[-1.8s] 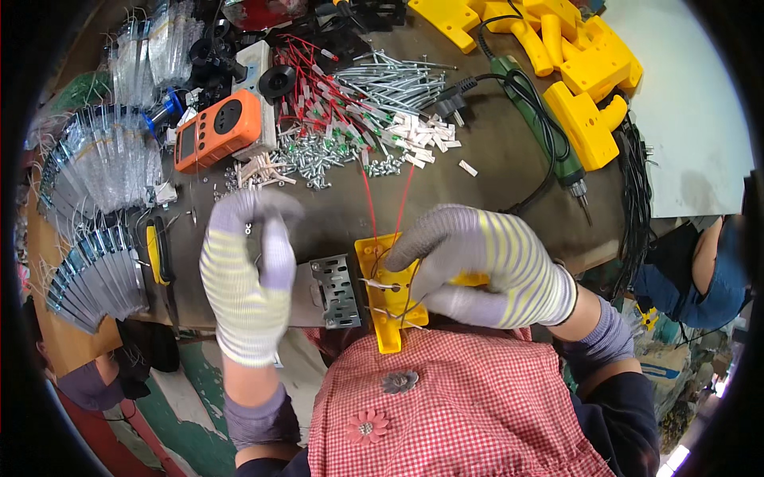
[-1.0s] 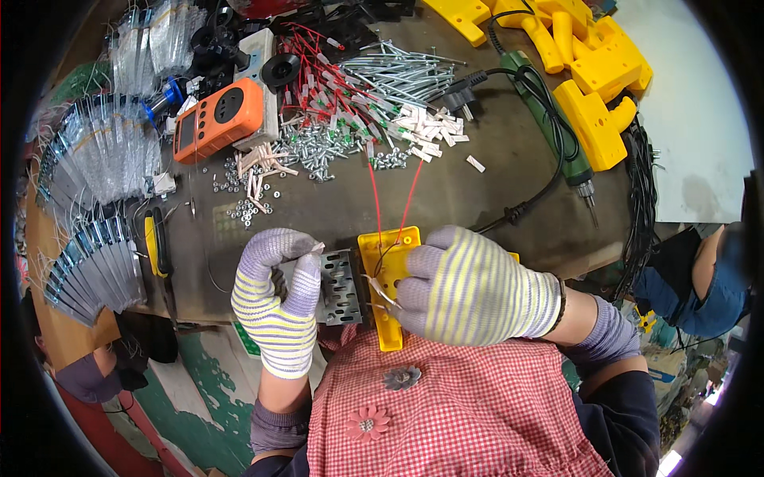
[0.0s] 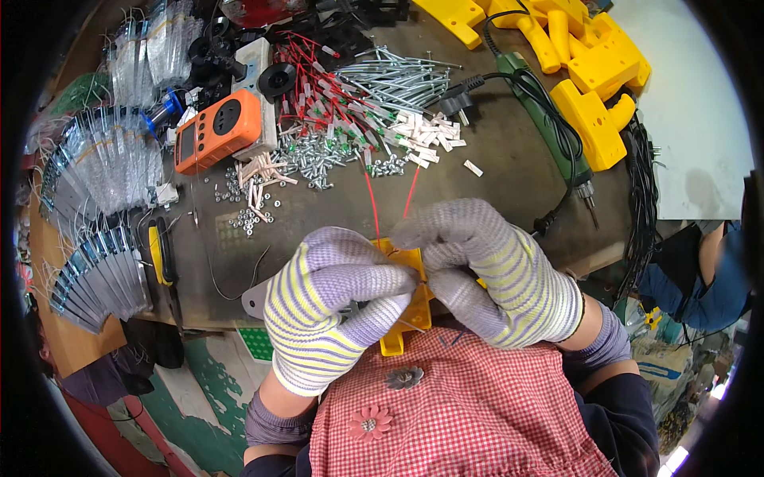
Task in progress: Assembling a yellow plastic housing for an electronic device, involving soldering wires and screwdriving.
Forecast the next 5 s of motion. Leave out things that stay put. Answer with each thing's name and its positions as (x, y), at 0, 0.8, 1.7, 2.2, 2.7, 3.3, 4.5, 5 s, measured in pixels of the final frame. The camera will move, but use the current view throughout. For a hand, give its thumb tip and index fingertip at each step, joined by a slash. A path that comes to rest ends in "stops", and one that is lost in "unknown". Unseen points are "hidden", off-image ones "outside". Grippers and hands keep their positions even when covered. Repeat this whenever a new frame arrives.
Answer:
yellow plastic housing with metal blade and wires: (412, 298) (412, 298) (412, 298) (405, 279) (398, 290) (401, 283) (401, 277) (401, 275)
left hand: (406, 299)/(403, 281) (423, 283)/(423, 279) (336, 285)/(317, 194) (395, 326)/(401, 313) (378, 294)/(376, 269) (382, 302)/(381, 284) (416, 313)/(406, 298) (409, 313)/(408, 301)
right hand: (444, 278)/(406, 225) (452, 283)/(422, 210) (444, 252)/(427, 235) (373, 217)/(380, 199) (403, 296)/(409, 281) (413, 312)/(411, 293) (442, 312)/(448, 296) (439, 326)/(443, 304)

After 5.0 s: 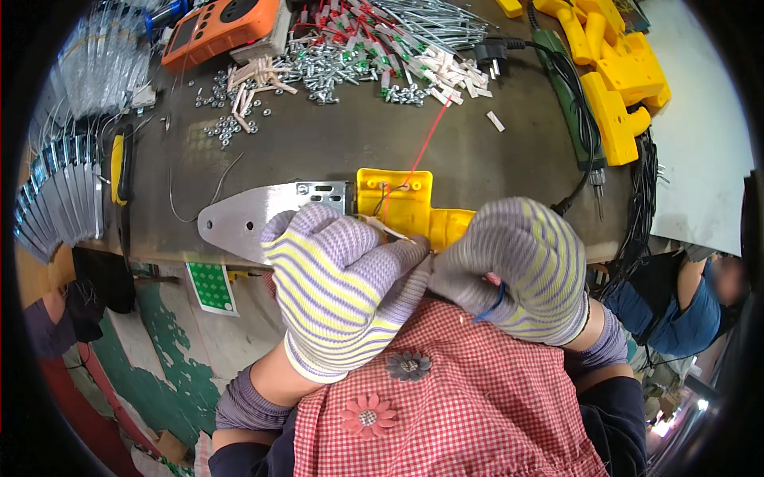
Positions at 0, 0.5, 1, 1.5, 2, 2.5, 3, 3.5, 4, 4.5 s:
yellow plastic housing with metal blade and wires: (398, 221) (397, 219) (398, 216) (397, 216) (410, 228) (405, 234) (422, 242) (421, 250) (414, 258) (397, 250)
left hand: (402, 267)/(408, 250) (393, 263)/(395, 250) (393, 257)/(400, 236) (396, 260)/(396, 241) (419, 127)/(416, 72) (449, 158)/(449, 104) (458, 176)/(476, 97) (450, 178)/(494, 95) (457, 173)/(494, 88) (436, 164)/(454, 78)
right hand: (439, 286)/(450, 259) (436, 264)/(442, 241) (441, 249)/(449, 232) (431, 262)/(446, 237) (477, 229)/(490, 213) (447, 195)/(471, 194) (499, 171)/(493, 155) (498, 185)/(495, 171) (507, 201)/(500, 207) (512, 170)/(513, 160)

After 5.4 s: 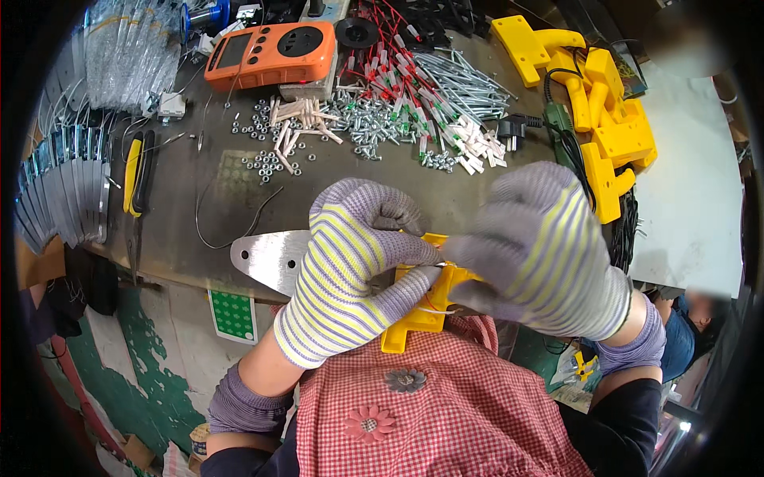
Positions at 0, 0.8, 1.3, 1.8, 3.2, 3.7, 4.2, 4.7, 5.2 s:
yellow plastic housing with metal blade and wires: (425, 298) (421, 300) (428, 296) (432, 290) (429, 278) stops
black and orange soldering iron: hidden outside outside outside outside (519, 28) (579, 74) (527, 125) (530, 131)
length of silver solder wire: (208, 244) (208, 244) (208, 244) (208, 244) (208, 244) (217, 168) (308, 177) (315, 176) (322, 185)
left hand: (424, 277)/(427, 258) (425, 277)/(419, 260) (427, 265)/(420, 248) (426, 258)/(420, 238) (411, 246)/(383, 189) (243, 205)/(234, 200) (385, 283)/(388, 258) (388, 260)/(397, 244) (409, 275)/(411, 256)
right hand: (469, 275)/(471, 252) (469, 277)/(458, 259) (469, 255)/(464, 220) (461, 228)/(463, 204) (548, 61)/(543, 66) (466, 5)/outside (624, 31)/(611, 17) (556, 28)/(529, 45) (564, 30)/(535, 47)

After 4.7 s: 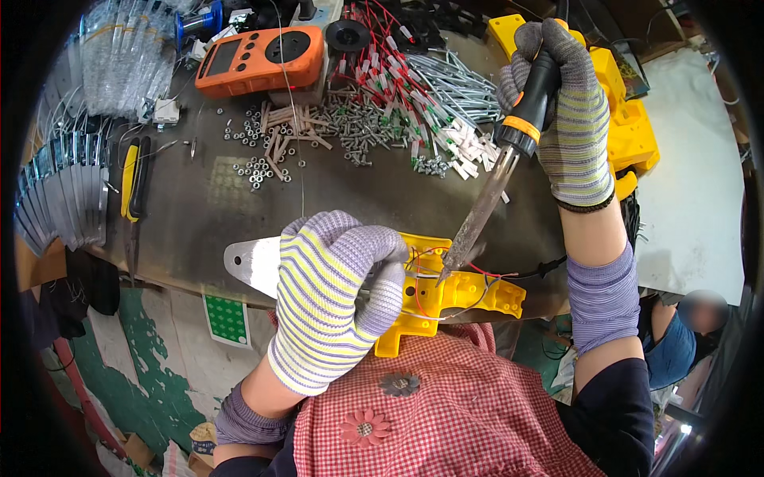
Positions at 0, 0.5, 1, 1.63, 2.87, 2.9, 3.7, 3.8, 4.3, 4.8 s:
black and orange soldering iron: (521, 129) (523, 135) (640, 200) (600, 232) (551, 236) (548, 235) (603, 235) (642, 225) outside (437, 11)
length of silver solder wire: (301, 185) (307, 193) (295, 181) (365, 150) (302, 226) (303, 226) (238, 178) (234, 129) (230, 140) (239, 221)
left hand: (378, 267)/(386, 253) (399, 283)/(400, 264) (359, 271)/(354, 260) (437, 247)/(452, 240) (397, 319)/(402, 311) (396, 318)/(402, 310) (280, 240)/(281, 227) (272, 202)/(269, 193) (275, 201)/(274, 192) (365, 336)/(379, 312)
right hand: (552, 25)/(525, 44) (561, 27)/(531, 47) (685, 158)/(660, 154) (658, 207)/(635, 190) (632, 93)/(585, 89) (623, 88)/(580, 83) (682, 136)/(631, 139) (695, 152)/(659, 132) outside (523, 266)/(516, 245)

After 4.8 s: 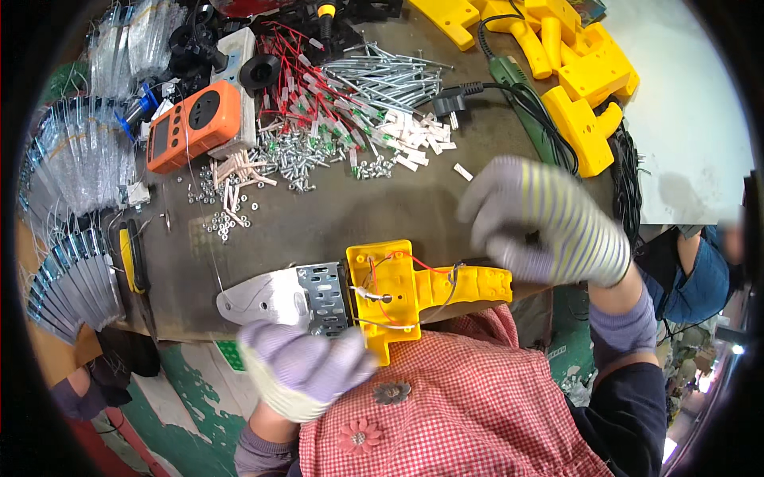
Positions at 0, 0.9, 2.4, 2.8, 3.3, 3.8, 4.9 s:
yellow plastic housing with metal blade and wires: (386, 293) (388, 292) (399, 291) (448, 296) (424, 297) (425, 298) (434, 298)
small white insulating sleeve: (463, 172) (463, 172) (463, 172) (463, 172) (466, 191) (469, 216) hidden
left hand: (355, 350)/(353, 328) (381, 315)/(375, 303) (421, 300)/(391, 229) (425, 283)/(419, 263) (402, 264)/(398, 251) (411, 266)/(405, 249) (412, 276)/(403, 264)
right hand: (493, 248)/(481, 227) (426, 294)/(428, 272) (444, 281)/(448, 261) (460, 278)/(468, 258) (459, 165)/(460, 155) (476, 222)/(476, 204) (449, 270)/(442, 249)

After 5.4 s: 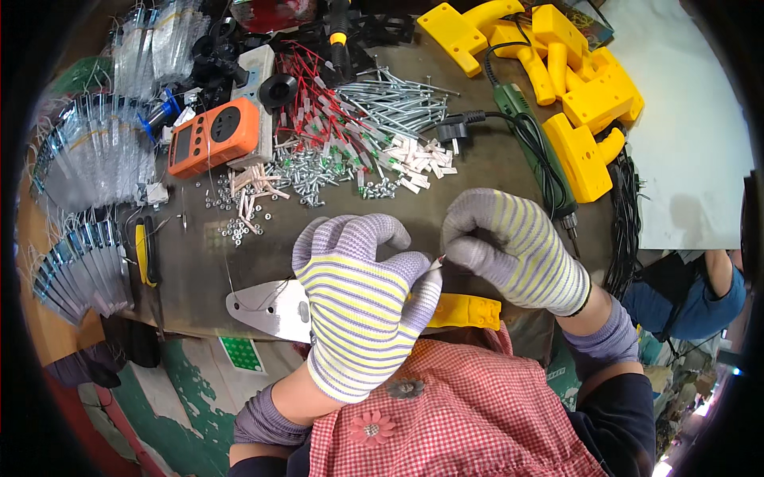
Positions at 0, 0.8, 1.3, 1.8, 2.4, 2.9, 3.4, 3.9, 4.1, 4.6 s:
yellow plastic housing with metal blade and wires: (437, 311) (351, 267) (351, 267) (351, 267) (343, 277) (335, 278) (350, 266) stops
small white insulating sleeve: (436, 264) (376, 219) stops
blue wire spool: (161, 116) (161, 116) (161, 116) (132, 128) (151, 120) stops
short thin bare wire: hidden hidden hidden hidden hidden hidden (429, 269) (387, 273) (383, 274) (387, 280)
left hand: (426, 292)/(419, 243) (238, 274)/(196, 234) (156, 160)/(155, 150) (108, 113)/(108, 102) (63, 90)/(79, 84) (223, 286)/(216, 276) (331, 330)/(277, 247) (332, 330)/(276, 239) stops
right hand: (449, 255)/(449, 236) (510, 204)/(496, 187) (473, 239)/(468, 228) (470, 242)/(467, 232) (432, 220)/(404, 190) (393, 279)/(367, 252) (487, 279)/(473, 274) (435, 288)/(407, 273) stops

